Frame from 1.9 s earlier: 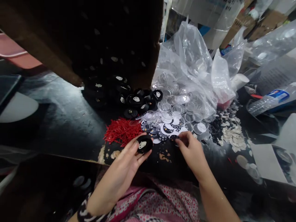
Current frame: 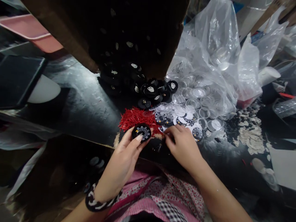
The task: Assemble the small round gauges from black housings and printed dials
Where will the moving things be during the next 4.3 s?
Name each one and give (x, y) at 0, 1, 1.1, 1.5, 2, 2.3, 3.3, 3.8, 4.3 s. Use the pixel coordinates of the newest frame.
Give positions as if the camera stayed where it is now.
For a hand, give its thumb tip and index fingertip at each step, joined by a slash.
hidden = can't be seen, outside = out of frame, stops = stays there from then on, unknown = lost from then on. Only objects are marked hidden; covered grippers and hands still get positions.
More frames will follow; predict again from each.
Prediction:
black round gauge housing: (142, 133) (157, 137) (157, 137) (156, 141) (159, 139) (160, 140) (156, 145) hidden hidden
printed gauge dial: (142, 133) (157, 138) (158, 139) (159, 139) (160, 139) (161, 141) hidden hidden hidden
red gauge needle: (162, 134) (158, 143) (158, 142) (158, 147) (160, 140) hidden hidden hidden hidden
left hand: (142, 133)/(144, 125) (159, 141)/(159, 132) (159, 142)/(160, 133) (158, 148)/(158, 140) (159, 144)/(158, 133) (155, 141)/(158, 139) (161, 142)/(166, 132) unknown
right hand: (167, 132)/(166, 133) (163, 143)/(162, 147) (164, 142)/(163, 147) (165, 147)/(165, 154) (166, 144)/(162, 142) (164, 142)/(162, 144) (166, 143)/(157, 132) unknown

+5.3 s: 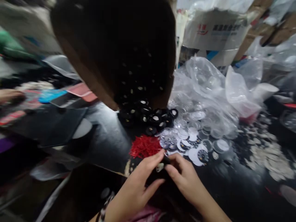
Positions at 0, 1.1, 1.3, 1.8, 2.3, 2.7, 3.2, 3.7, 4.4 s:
black round gauge housing: (161, 165) (175, 151) (172, 158) (171, 167) (172, 177) (152, 179) (155, 166) (160, 164) (167, 171)
printed gauge dial: hidden hidden (183, 160) (174, 170) (172, 179) (153, 180) (156, 166) (160, 164) hidden
left hand: (160, 176)/(161, 152) (171, 150)/(175, 146) (165, 154)/(171, 150) (169, 166)/(171, 158) (173, 181)/(174, 168) (152, 179)/(152, 169) (155, 167)/(160, 163) (160, 168)/(158, 154) (168, 177)/(169, 166)
right hand: (167, 167)/(164, 164) (209, 156)/(205, 153) (184, 166)/(183, 166) (179, 163)/(176, 163) (177, 175)/(177, 171) (173, 162)/(173, 164) (170, 170)/(169, 170) (172, 173)/(171, 177) (174, 175)/(175, 185)

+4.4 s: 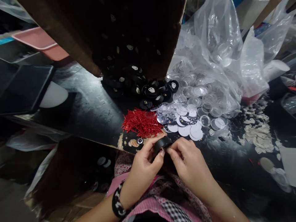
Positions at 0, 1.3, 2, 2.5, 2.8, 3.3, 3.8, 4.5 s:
black round gauge housing: (162, 144) (169, 141) (169, 147) (168, 147) (152, 156) hidden hidden hidden
black round gauge housing: hidden hidden hidden hidden hidden hidden (108, 82) (159, 146)
printed gauge dial: hidden (170, 142) (170, 149) hidden hidden hidden hidden hidden
red gauge needle: (162, 149) (170, 142) hidden hidden hidden hidden hidden hidden
clear round gauge cover: hidden (208, 122) (170, 147) (168, 147) (153, 155) hidden hidden hidden
left hand: (164, 150)/(166, 140) (163, 141)/(166, 133) (170, 146)/(172, 134) (171, 150)/(173, 138) (151, 161)/(156, 145) (89, 154)/(95, 145) (118, 83)/(106, 72) (160, 148)/(160, 139)
right hand: (170, 148)/(171, 157) (204, 121)/(207, 115) (174, 135)/(170, 138) (176, 130)/(172, 142) (156, 138)/(156, 150) (158, 143)/(155, 148) (160, 143)/(158, 149) (186, 141)/(185, 137)

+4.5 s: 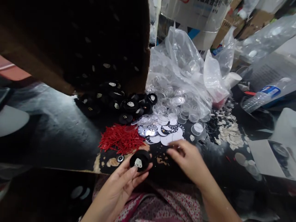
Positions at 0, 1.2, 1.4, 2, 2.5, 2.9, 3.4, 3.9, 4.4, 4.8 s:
black round gauge housing: (140, 161) (137, 155) (145, 155) (144, 169) (112, 166) (123, 158) (139, 154) (138, 160) (141, 157) (142, 151)
printed gauge dial: hidden (158, 149) (150, 156) (145, 170) (114, 165) (123, 158) (140, 154) (141, 156) (142, 158) (143, 151)
red gauge needle: hidden hidden hidden hidden hidden (140, 155) (141, 158) (140, 166) (142, 157) (143, 152)
left hand: (140, 163)/(141, 153) (129, 154)/(139, 147) (139, 156)/(146, 148) (144, 172)/(146, 158) (111, 164)/(115, 154) (119, 159)/(123, 148) (141, 159)/(141, 149) (140, 165)/(141, 154) (139, 158)/(142, 148) (138, 156)/(140, 144)
right hand: (166, 151)/(167, 147) (162, 149)/(158, 139) (157, 151)/(155, 149) (150, 165)/(147, 160) (137, 150)/(140, 151) (142, 156)/(143, 159) (146, 157)/(145, 162) (146, 164)/(149, 173) (147, 154)/(144, 159) (162, 129)/(159, 125)

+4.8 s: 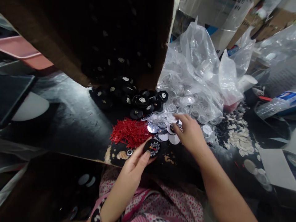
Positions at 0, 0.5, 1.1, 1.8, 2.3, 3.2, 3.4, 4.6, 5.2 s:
black round gauge housing: (152, 148) (151, 147) (158, 158) hidden hidden hidden hidden hidden hidden
black round gauge housing: hidden hidden hidden hidden (110, 116) (156, 161) (156, 155) (156, 155) (124, 151)
printed gauge dial: hidden hidden hidden hidden hidden (188, 137) (187, 138) (156, 156) (123, 151)
clear round gauge cover: hidden (180, 123) (158, 158) hidden hidden hidden hidden hidden hidden
left hand: (148, 153)/(150, 142) (143, 145)/(152, 142) (162, 158)/(164, 146) (78, 162)/(82, 150) (115, 122)/(105, 107) (149, 156)/(153, 149) (147, 151)/(154, 145) (158, 159)/(157, 147) (125, 151)/(126, 141)
right hand: (172, 128)/(169, 124) (179, 127)/(174, 121) (160, 139)/(160, 151) (156, 147)/(155, 155) (153, 149)/(151, 150) (168, 157)/(167, 141) (186, 139)/(189, 131) (163, 154)/(164, 150) (145, 142)/(147, 142)

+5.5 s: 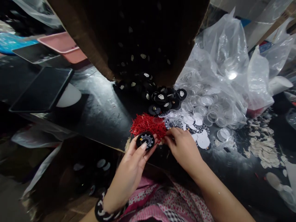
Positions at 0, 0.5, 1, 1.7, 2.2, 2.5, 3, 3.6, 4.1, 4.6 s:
black round gauge housing: (145, 141) (157, 144) (166, 142) (172, 148) (171, 146) (174, 147) (172, 144) (175, 150) (175, 154) hidden
printed gauge dial: (146, 141) (159, 145) (168, 142) (171, 145) (173, 147) (177, 147) (174, 143) (177, 150) hidden hidden
red gauge needle: (163, 138) (167, 146) (172, 151) (173, 154) (172, 149) (172, 147) (172, 144) (176, 151) hidden hidden
clear round gauge cover: hidden hidden hidden hidden hidden hidden (195, 119) (176, 150) (175, 154) hidden
left hand: (145, 141)/(147, 134) (158, 144)/(161, 139) (166, 144)/(163, 132) (174, 155)/(172, 148) (174, 151)/(172, 138) (172, 146)/(174, 140) (166, 140)/(172, 138) (176, 150)/(176, 138) (178, 157)/(179, 142) (107, 165)/(108, 152)
right hand: (167, 136)/(166, 137) (170, 146)/(170, 146) (178, 150)/(177, 153) (180, 155)/(181, 164) (180, 151)/(176, 151) (179, 148)/(177, 151) (194, 117)/(192, 115) (184, 140)/(179, 142) (178, 142)/(179, 151) (169, 147)/(168, 151)

